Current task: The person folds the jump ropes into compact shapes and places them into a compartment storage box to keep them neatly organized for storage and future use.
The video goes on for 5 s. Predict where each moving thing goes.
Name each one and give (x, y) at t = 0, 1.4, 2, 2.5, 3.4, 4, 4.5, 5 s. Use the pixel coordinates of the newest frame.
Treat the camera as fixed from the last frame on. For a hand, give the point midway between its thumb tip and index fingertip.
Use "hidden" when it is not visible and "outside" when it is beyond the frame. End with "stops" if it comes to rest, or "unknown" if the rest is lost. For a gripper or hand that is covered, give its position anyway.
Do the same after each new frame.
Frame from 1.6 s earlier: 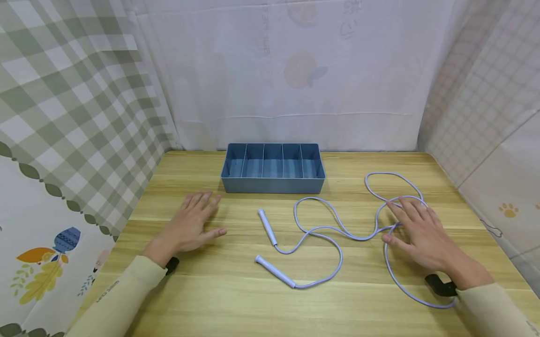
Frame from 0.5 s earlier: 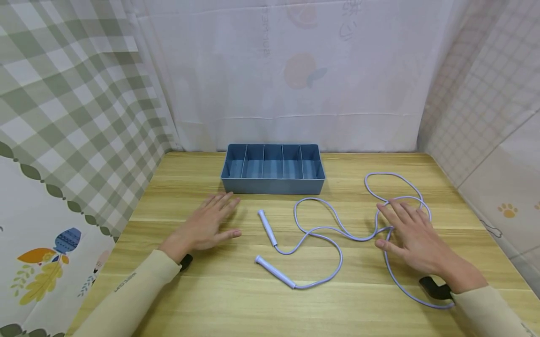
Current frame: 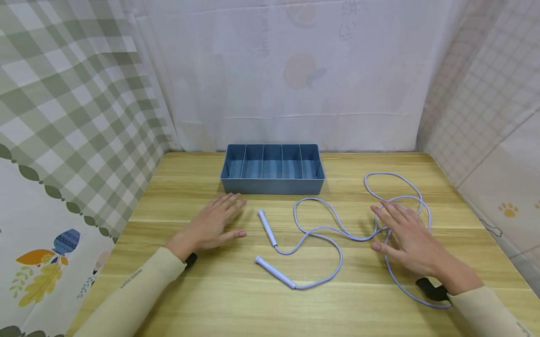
light purple jump rope: (346, 234) (346, 234) (346, 234) (346, 232) (346, 232) (344, 230) (341, 228) (335, 221)
left hand: (250, 217) (271, 223) (273, 227) stops
right hand: (379, 227) (373, 231) (373, 231) (372, 231) (367, 234) (355, 239) (348, 242) (344, 243)

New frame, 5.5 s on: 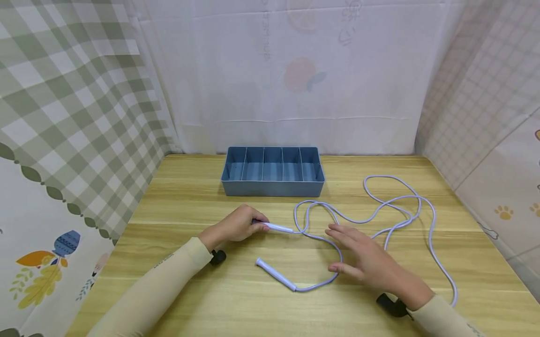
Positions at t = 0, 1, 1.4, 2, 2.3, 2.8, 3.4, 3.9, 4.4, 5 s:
light purple jump rope: (342, 218) (347, 235) stops
left hand: (274, 230) (275, 231) (276, 230) (276, 231) (276, 231) (275, 231) (278, 234) (282, 239) (286, 242) (285, 244)
right hand: (334, 252) (311, 266) (304, 269) (293, 271) (288, 275) (285, 285) (291, 275) (298, 251) (300, 245) (302, 244)

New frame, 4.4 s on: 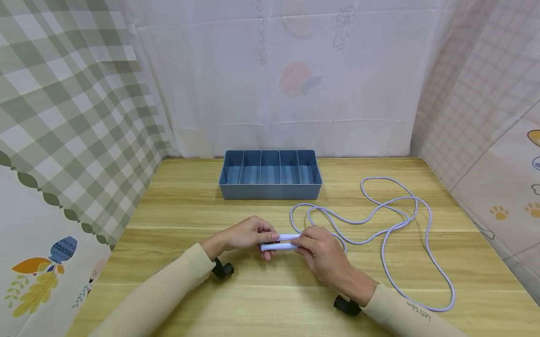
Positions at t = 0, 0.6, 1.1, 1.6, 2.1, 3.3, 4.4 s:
light purple jump rope: (346, 238) (346, 238) (346, 238) (350, 231) (344, 229) (349, 230) (352, 225)
left hand: (284, 244) (283, 246) (283, 243) (278, 240) (268, 228) (287, 216) (301, 244)
right hand: (298, 247) (300, 247) (299, 242) (315, 246) (333, 217) (308, 236) (304, 228)

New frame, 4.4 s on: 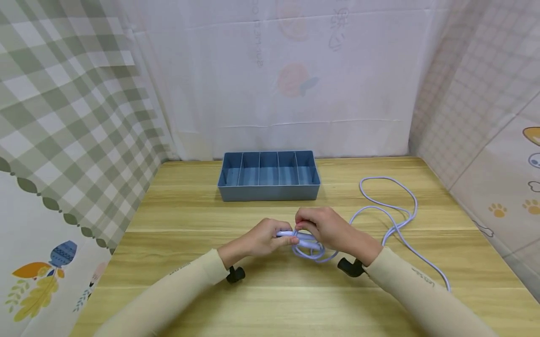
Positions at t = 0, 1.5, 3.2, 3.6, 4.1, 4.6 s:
light purple jump rope: (350, 225) (346, 233) (329, 225) (345, 240) (345, 238) (323, 230)
left hand: (300, 244) (288, 209) (299, 223) (291, 211) (286, 217) (299, 237)
right hand: (303, 229) (308, 243) (306, 225) (301, 239) (307, 243) (317, 211)

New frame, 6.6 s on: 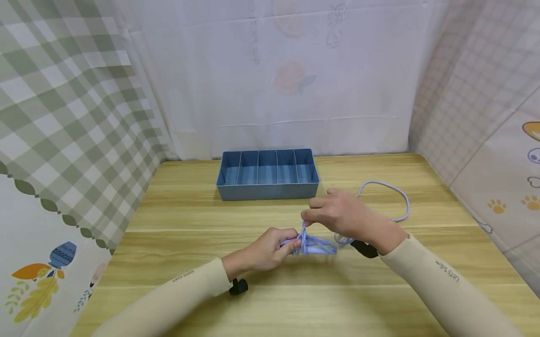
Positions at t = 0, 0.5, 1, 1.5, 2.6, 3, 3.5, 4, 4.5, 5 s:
light purple jump rope: (331, 242) (328, 229) (308, 235) (297, 235) (315, 248) (307, 239) (300, 241) (294, 236) (311, 238) (302, 221)
left hand: (302, 248) (305, 241) (300, 224) (290, 211) (296, 247) (298, 224) (287, 207) (276, 209) (295, 245) (292, 222)
right hand: (312, 226) (311, 222) (305, 227) (311, 238) (303, 217) (301, 214) (299, 228) (303, 239) (310, 210) (301, 211)

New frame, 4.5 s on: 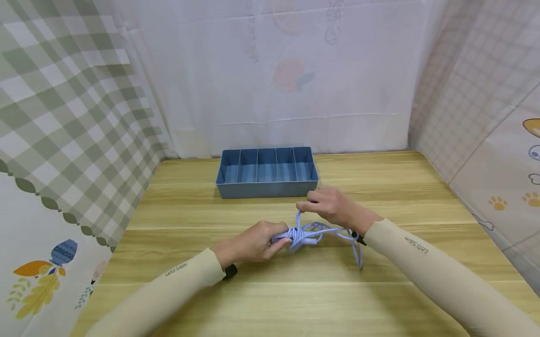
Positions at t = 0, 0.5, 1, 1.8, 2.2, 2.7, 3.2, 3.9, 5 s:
light purple jump rope: (309, 235) (301, 218) (289, 212) (297, 229) (308, 240) (298, 220) (285, 211) (281, 213) (302, 236)
left hand: (293, 242) (291, 219) (280, 208) (285, 226) (293, 241) (287, 220) (276, 205) (270, 207) (295, 241)
right hand: (308, 207) (300, 208) (300, 229) (303, 226) (303, 219) (301, 216) (298, 229) (300, 237) (303, 212)

